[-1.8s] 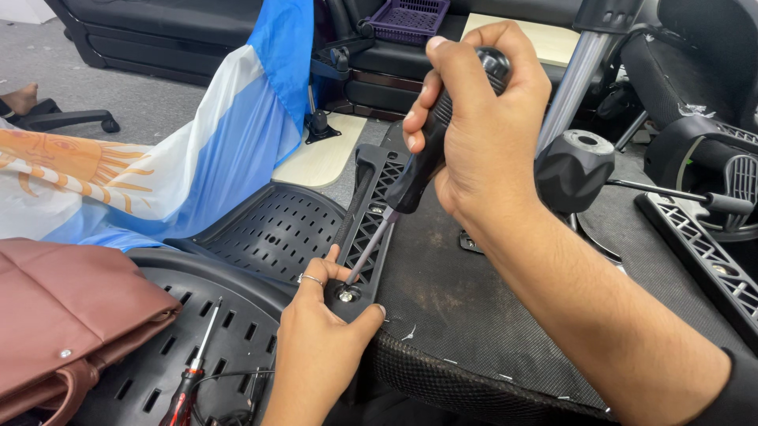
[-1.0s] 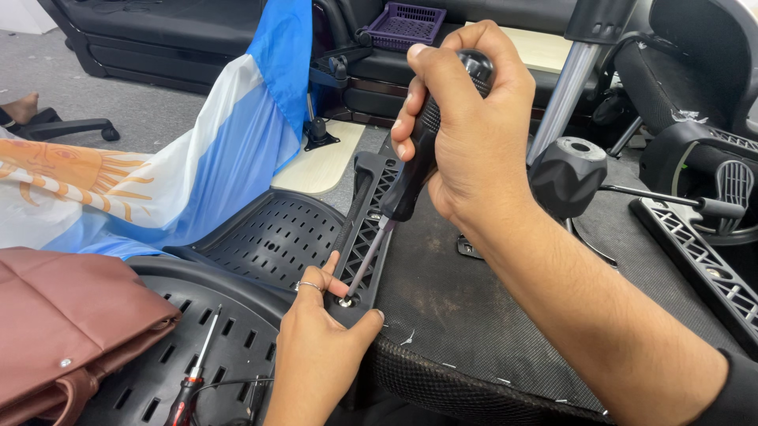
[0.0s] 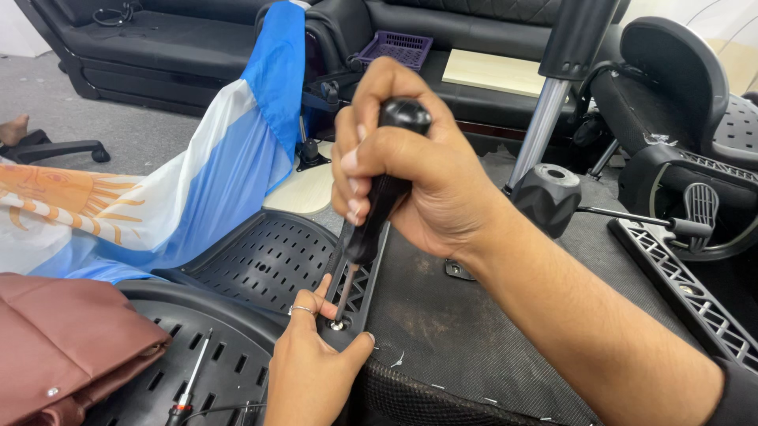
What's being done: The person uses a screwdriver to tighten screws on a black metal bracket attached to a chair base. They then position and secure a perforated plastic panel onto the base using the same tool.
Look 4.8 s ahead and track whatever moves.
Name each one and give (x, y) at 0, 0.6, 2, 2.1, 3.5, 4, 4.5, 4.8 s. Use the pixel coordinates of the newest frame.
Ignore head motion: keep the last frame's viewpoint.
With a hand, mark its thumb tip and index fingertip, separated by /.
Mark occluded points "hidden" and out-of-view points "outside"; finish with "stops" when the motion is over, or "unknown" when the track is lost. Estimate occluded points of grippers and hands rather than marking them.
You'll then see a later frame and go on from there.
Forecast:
black-handled screwdriver: (378, 211) (352, 192) (361, 205) (363, 211) (331, 194) (339, 197) (335, 193) (346, 191)
left hand: (364, 340)/(326, 321) (371, 334)/(326, 312) (371, 334)/(327, 315) (371, 333)/(326, 315) (373, 335)/(327, 310) stops
right hand: (345, 144)/(370, 131) (344, 69)/(339, 99) (383, 69)/(360, 119) (376, 78)/(362, 137) (322, 60)/(295, 113) (306, 93)/(334, 92) (341, 109)/(329, 50) (371, 86)/(340, 80)

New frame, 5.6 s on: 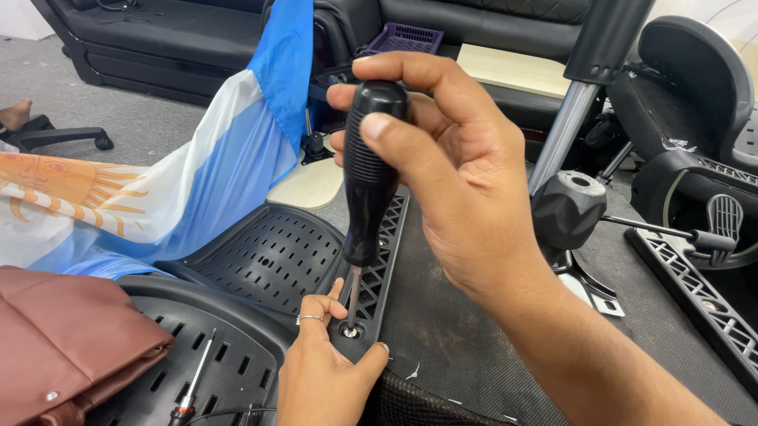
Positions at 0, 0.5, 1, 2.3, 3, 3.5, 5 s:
black-handled screwdriver: (367, 204) (370, 207) (371, 207) (380, 219) (388, 230) (398, 252) (357, 235)
left hand: (378, 348)/(332, 318) (378, 343)/(333, 316) (378, 346)/(331, 315) (381, 347)/(341, 279) (378, 351)/(347, 286) (380, 357)/(330, 285) (372, 342)/(335, 278)
right hand: (378, 129)/(369, 70) (329, 159)/(365, 77) (361, 148)/(359, 63) (388, 132)/(384, 78) (398, 145)/(398, 73) (362, 184)/(402, 119) (326, 177)/(344, 97)

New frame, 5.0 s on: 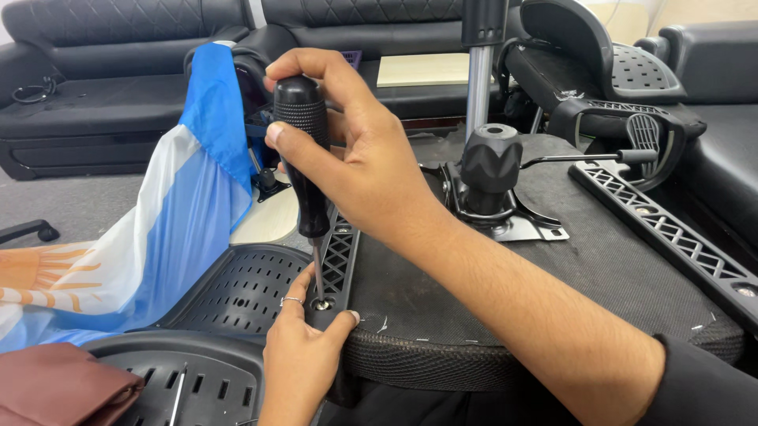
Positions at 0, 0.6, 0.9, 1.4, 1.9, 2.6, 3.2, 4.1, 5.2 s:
black-handled screwdriver: (309, 186) (310, 197) (315, 193) (317, 190) (308, 192) (297, 195) (318, 190) (319, 190) (327, 187)
right hand: (274, 141)/(275, 79) (264, 153)/(280, 83) (287, 151)/(290, 85) (275, 152)/(290, 86) (281, 140)/(277, 73) (261, 158)/(267, 83) (279, 140)/(291, 84) (290, 136)/(281, 64) (291, 138)/(309, 77)

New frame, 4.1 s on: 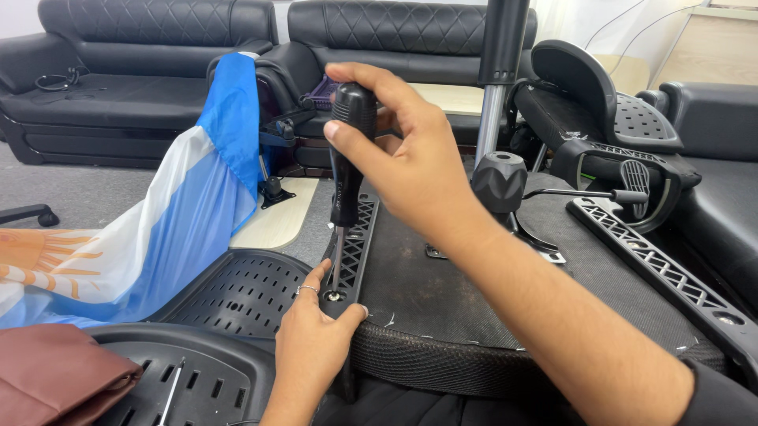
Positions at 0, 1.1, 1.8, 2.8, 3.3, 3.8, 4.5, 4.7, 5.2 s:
right hand: (328, 132)/(325, 68) (326, 134)/(347, 81) (338, 128)/(341, 64) (319, 153)/(339, 79) (329, 143)/(338, 75) (353, 126)/(360, 68) (323, 153)/(344, 79) (333, 145)/(338, 66) (337, 139)/(356, 72)

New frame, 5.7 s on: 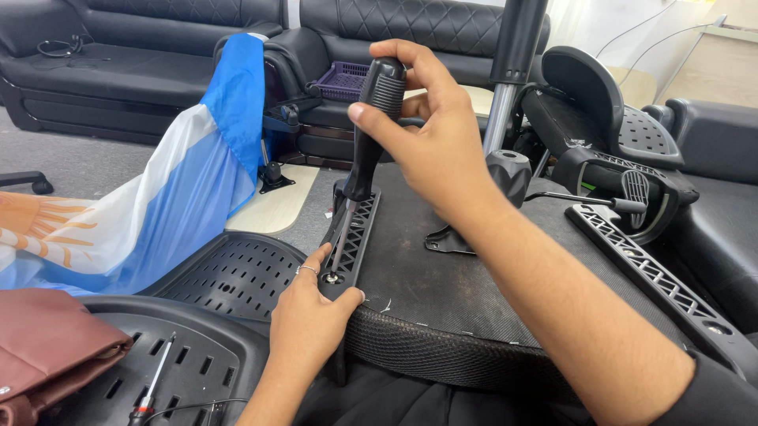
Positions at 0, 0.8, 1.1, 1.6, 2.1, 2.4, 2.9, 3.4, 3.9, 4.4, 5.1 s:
right hand: (354, 116)/(371, 50) (360, 102)/(358, 45) (347, 119)/(363, 47) (344, 118)/(360, 55) (334, 127)/(373, 54) (367, 109)/(370, 46) (372, 111)/(367, 49) (358, 109)/(365, 49) (374, 105)/(369, 54) (371, 95)/(375, 66) (396, 101)/(396, 45)

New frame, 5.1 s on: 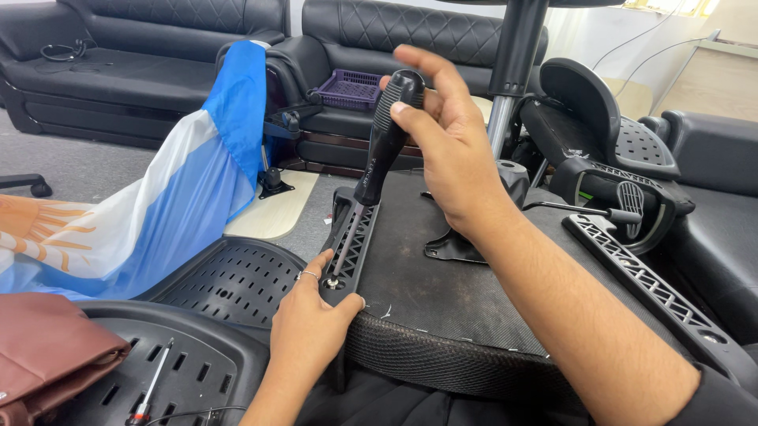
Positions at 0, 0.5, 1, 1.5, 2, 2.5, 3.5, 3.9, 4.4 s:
left hand: (360, 301)/(324, 253) (360, 300)/(324, 254) (357, 301)/(326, 253) (358, 303)/(327, 256) (358, 300)/(329, 263) (357, 302)/(325, 275) (357, 304)/(326, 276) (357, 303)/(328, 270) (358, 300)/(345, 268)
right hand: (399, 110)/(400, 56) (398, 112)/(398, 64) (379, 119)/(398, 65) (365, 122)/(392, 63) (382, 117)/(392, 60) (397, 111)/(398, 55) (390, 114)/(394, 63) (376, 109)/(383, 63) (371, 123)/(389, 64)

